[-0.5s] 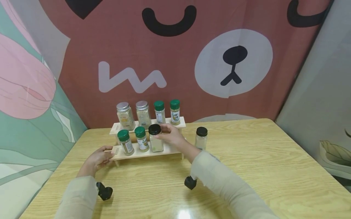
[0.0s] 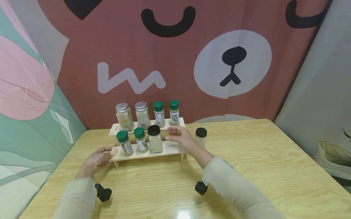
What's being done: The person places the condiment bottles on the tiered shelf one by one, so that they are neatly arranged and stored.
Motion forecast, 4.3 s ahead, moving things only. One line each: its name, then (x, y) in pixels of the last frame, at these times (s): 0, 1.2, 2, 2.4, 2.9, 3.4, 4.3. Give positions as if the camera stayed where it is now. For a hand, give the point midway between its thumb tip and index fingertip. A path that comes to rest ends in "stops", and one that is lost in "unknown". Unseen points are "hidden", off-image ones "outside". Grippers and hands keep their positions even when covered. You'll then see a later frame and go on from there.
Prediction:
black-lidded glass spice jar: (201, 139) (201, 139) (200, 140) (200, 140) (201, 139) (198, 134) (178, 136)
right hand: (169, 133) (213, 129) (203, 134) (202, 134) (204, 132) (200, 127) (180, 130)

